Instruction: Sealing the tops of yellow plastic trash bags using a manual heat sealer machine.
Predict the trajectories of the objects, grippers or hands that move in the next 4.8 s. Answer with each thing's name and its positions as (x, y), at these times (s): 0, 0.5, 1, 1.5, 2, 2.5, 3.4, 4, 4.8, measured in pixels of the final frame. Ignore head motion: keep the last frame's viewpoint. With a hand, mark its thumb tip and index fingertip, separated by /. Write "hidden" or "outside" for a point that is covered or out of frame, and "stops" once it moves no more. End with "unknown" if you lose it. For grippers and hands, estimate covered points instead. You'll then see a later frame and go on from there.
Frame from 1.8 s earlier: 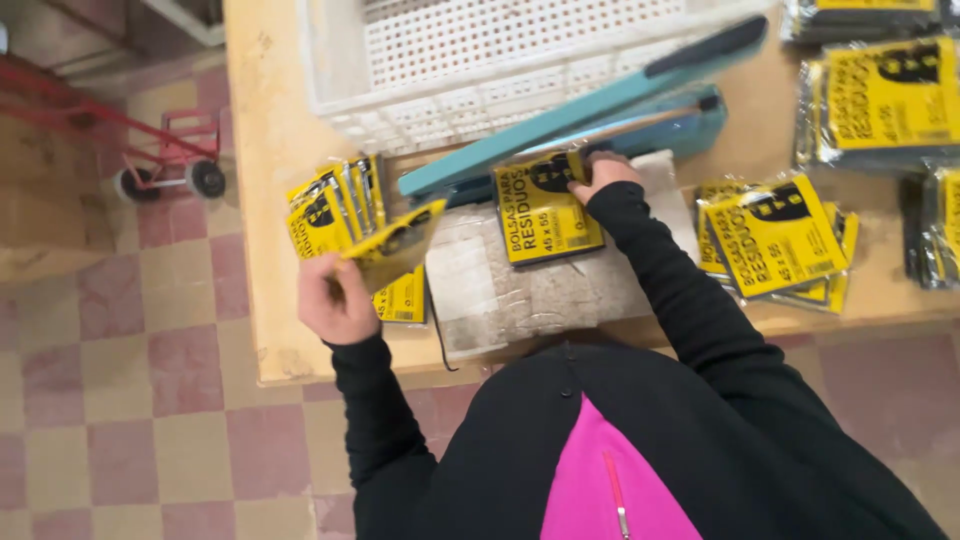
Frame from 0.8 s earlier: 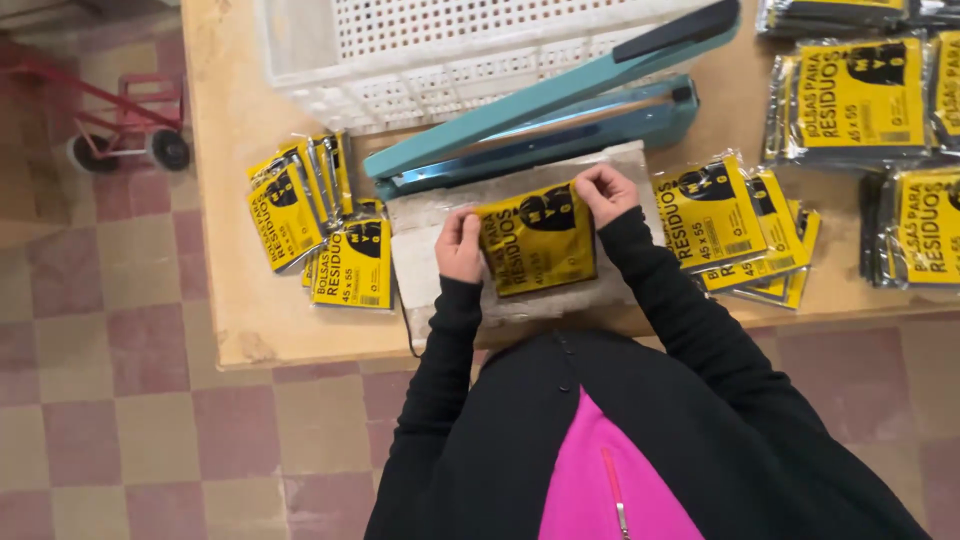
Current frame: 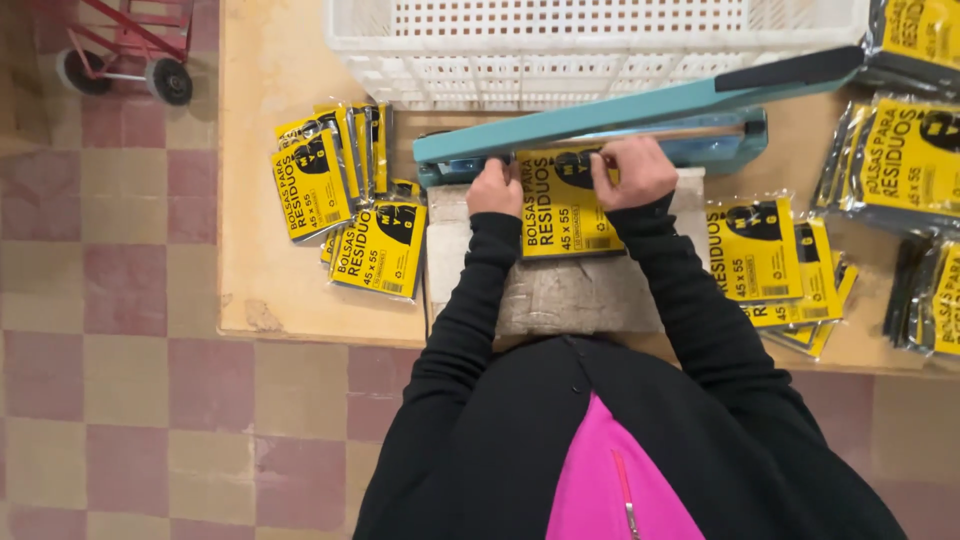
teal heat sealer lever: (638, 110) (604, 131) (597, 129) (615, 127) (624, 121) (649, 109) (649, 109) (649, 109) (629, 134)
yellow trash bag pack: (570, 201) (567, 200) (574, 196) (574, 196) (574, 196) (580, 186) (781, 251) stops
yellow trash bag pack: (310, 186) (310, 186) (310, 186) (371, 176) (395, 202) (375, 226) (619, 262) (581, 215) (576, 210)
left hand: (515, 160)/(505, 167) (511, 167)/(503, 173) (357, 182)/(328, 176) (390, 222)/(383, 205) (383, 189)/(357, 187) (348, 218)/(335, 213) (550, 214)/(550, 213) (521, 175)/(511, 176) (527, 175)/(518, 182)
right hand: (608, 137)/(621, 138) (567, 126)/(588, 109) (574, 125)/(589, 109) (579, 125)/(594, 108) (586, 104)/(604, 88) (610, 167)/(640, 148) (651, 238)/(646, 209) (625, 150)/(631, 141) (581, 128)/(604, 111)

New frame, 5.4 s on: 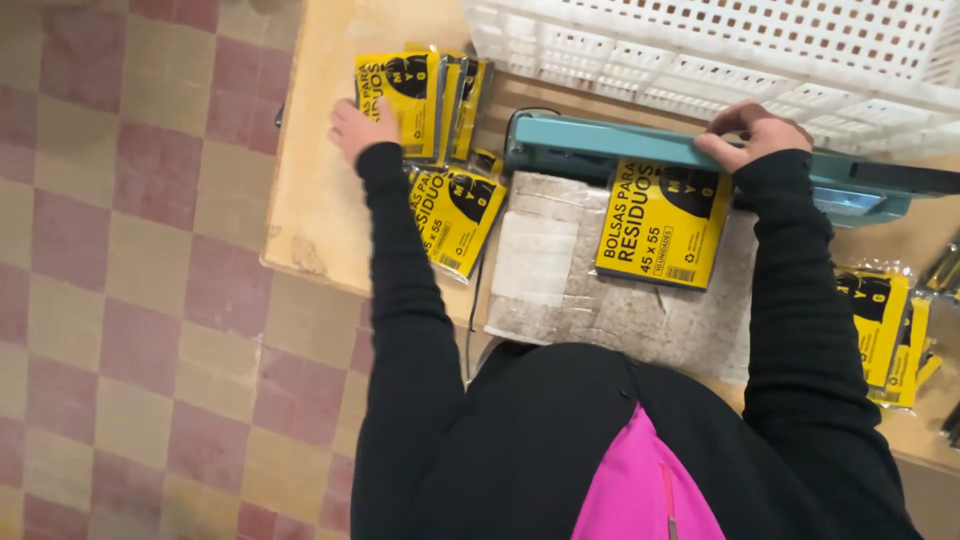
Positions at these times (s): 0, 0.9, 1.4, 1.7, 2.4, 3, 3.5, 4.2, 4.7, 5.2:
teal heat sealer lever: (735, 153) (718, 142) (841, 119) (841, 119) (841, 119) (841, 119) (841, 119) (875, 144) (794, 160) (804, 166)
yellow trash bag pack: (662, 224) (662, 224) (669, 202) (747, 219) (952, 330) stops
yellow trash bag pack: (398, 104) (400, 107) (400, 84) (415, 94) (758, 297) (720, 258) (727, 220) (721, 216) (740, 235) (740, 235)
yellow trash bag pack: hidden hidden hidden (476, 112) (476, 112) (476, 112) (476, 112) (476, 112) (476, 112) (454, 126)
left hand: (384, 99)/(354, 104) (378, 96)/(356, 102) (348, 61)/(337, 60) (356, 71)/(354, 54) (689, 243)/(690, 235) (672, 198)/(663, 194) (673, 169)/(656, 172) (666, 166)/(651, 169) (649, 173)/(628, 192) (429, 107)/(404, 106)
right hand: (698, 138)/(718, 125) (693, 106)/(711, 95) (694, 185)/(737, 171) (787, 220)/(815, 213) (812, 253)/(809, 248) (795, 203)/(789, 199) (803, 158)/(810, 160) (800, 112)/(821, 111) (749, 140)/(769, 117) (754, 148)/(773, 124)

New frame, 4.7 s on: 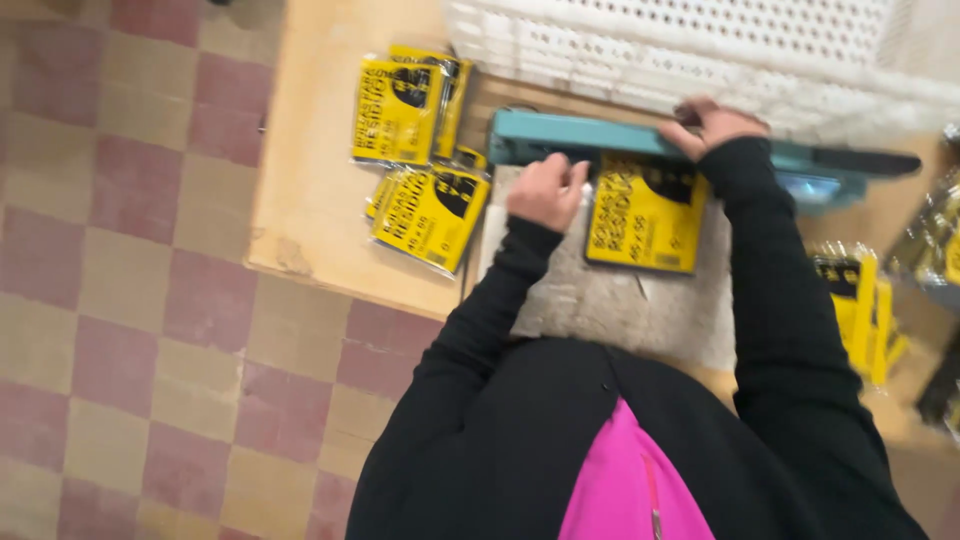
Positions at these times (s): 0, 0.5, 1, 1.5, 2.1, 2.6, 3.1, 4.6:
teal heat sealer lever: (702, 145) (709, 149) (715, 142) (731, 144) (789, 150) stops
yellow trash bag pack: (646, 213) (646, 213) (646, 213) (646, 213) (636, 200) (798, 279) (838, 315) (838, 315)
yellow trash bag pack: (396, 111) (405, 122) (405, 114) (418, 224) (551, 316) (642, 316) (631, 272) (635, 224)
left hand: (571, 156)/(553, 175) (380, 106)/(357, 104) (366, 85)/(356, 81) (330, 202)/(327, 200) (449, 290)/(448, 285) (548, 278)/(549, 271) (571, 224)/(573, 222) (586, 172)/(568, 180)
right hand: (663, 129)/(682, 109) (669, 136)/(688, 116) (665, 130)/(684, 107) (673, 117)/(690, 98) (669, 191)/(702, 178) (832, 278)/(879, 263) (697, 241)/(695, 235) (698, 172)/(715, 175)

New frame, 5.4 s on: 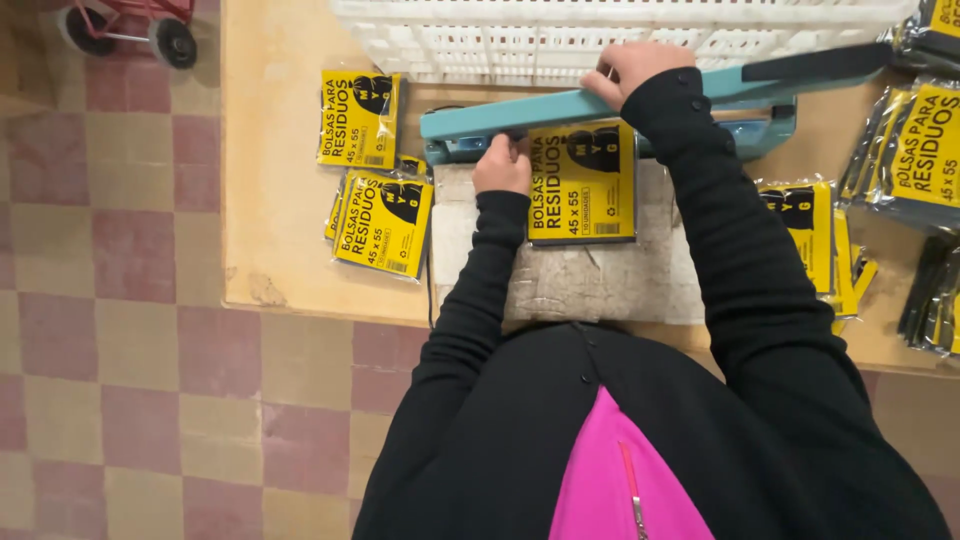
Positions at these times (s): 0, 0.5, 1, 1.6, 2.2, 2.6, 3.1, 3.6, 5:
teal heat sealer lever: (654, 94) (619, 123) (617, 113) (629, 110) (666, 98) (666, 98) (666, 98) (666, 98) (659, 95)
yellow trash bag pack: (581, 183) (584, 190) (584, 190) (584, 190) (584, 190) (582, 182) (798, 225) stops
yellow trash bag pack: (360, 118) (360, 118) (364, 127) (297, 115) (383, 275) (493, 290) (624, 304) (586, 260) (587, 180)
left hand: (524, 142)/(512, 151) (427, 128)/(418, 149) (345, 109)/(311, 106) (263, 116)/(253, 99) (329, 259)/(327, 262) (424, 267)/(422, 268) (536, 261)/(537, 262) (522, 213)/(523, 215) (533, 149)/(523, 149)
right hand: (585, 77)/(612, 74) (587, 108)/(608, 101) (586, 103)/(609, 98) (580, 93)/(606, 89) (629, 103)/(634, 118) (625, 164)/(655, 137) (703, 255)/(733, 202) (646, 216)/(648, 213) (595, 85)/(622, 69)

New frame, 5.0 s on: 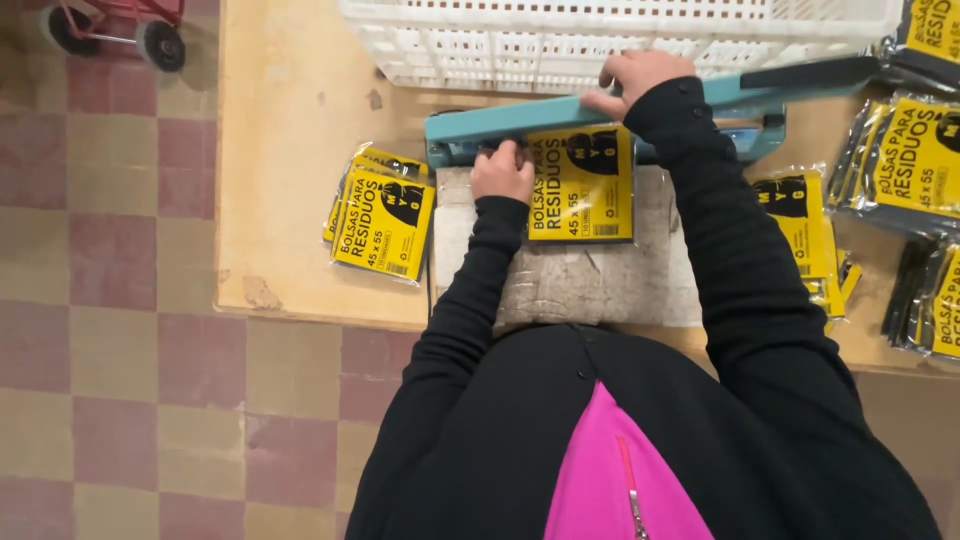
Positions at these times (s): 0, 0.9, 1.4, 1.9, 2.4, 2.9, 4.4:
teal heat sealer lever: (651, 102) (617, 123) (626, 118) (659, 117) stops
yellow trash bag pack: (579, 185) (578, 191) (578, 191) (578, 191) (620, 205) (777, 241) (777, 241)
yellow trash bag pack: (382, 222) (398, 236) (388, 229) (364, 226) (506, 259) (580, 255) (571, 198)
left hand: (525, 154)/(515, 154) (368, 203)/(354, 202) (362, 198)/(347, 201) (327, 222)/(320, 215) (445, 245)/(440, 243) (511, 204)/(514, 201) (516, 157)/(504, 166)
right hand: (587, 92)/(613, 78) (594, 124)/(613, 112) (580, 110)/(601, 94) (623, 119)/(627, 122) (656, 194)/(683, 157) (641, 234)/(642, 196) (623, 133)/(632, 136)

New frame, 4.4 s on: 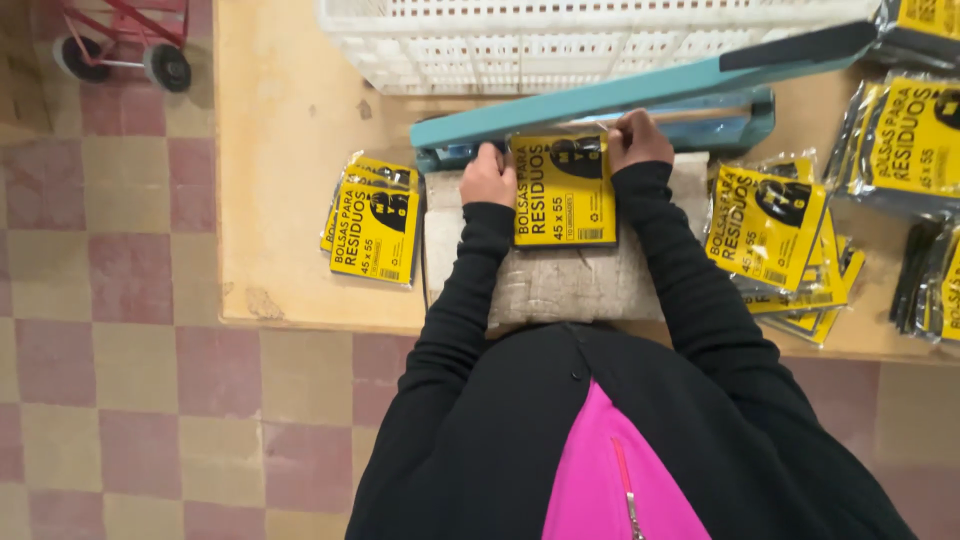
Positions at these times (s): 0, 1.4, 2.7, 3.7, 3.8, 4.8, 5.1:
teal heat sealer lever: (642, 90) (610, 122) (621, 107) (657, 74) stops
yellow trash bag pack: (564, 189) (561, 188) (561, 188) (582, 176) (580, 178) (784, 220) (784, 220)
yellow trash bag pack: (374, 233) (374, 233) (358, 218) (534, 240) (536, 241) (580, 213) (578, 195)
left hand: (510, 152)/(499, 162) (389, 191)/(371, 194) (315, 222)/(310, 215) (491, 233)/(489, 232) (495, 234)/(492, 232) (526, 177)/(527, 174) (525, 151)/(522, 150)
right hand: (614, 122)/(624, 126) (586, 116)/(603, 104) (578, 98)/(593, 88) (615, 165)/(644, 140) (617, 163)/(638, 144) (656, 176)/(654, 172) (636, 140)/(638, 138)

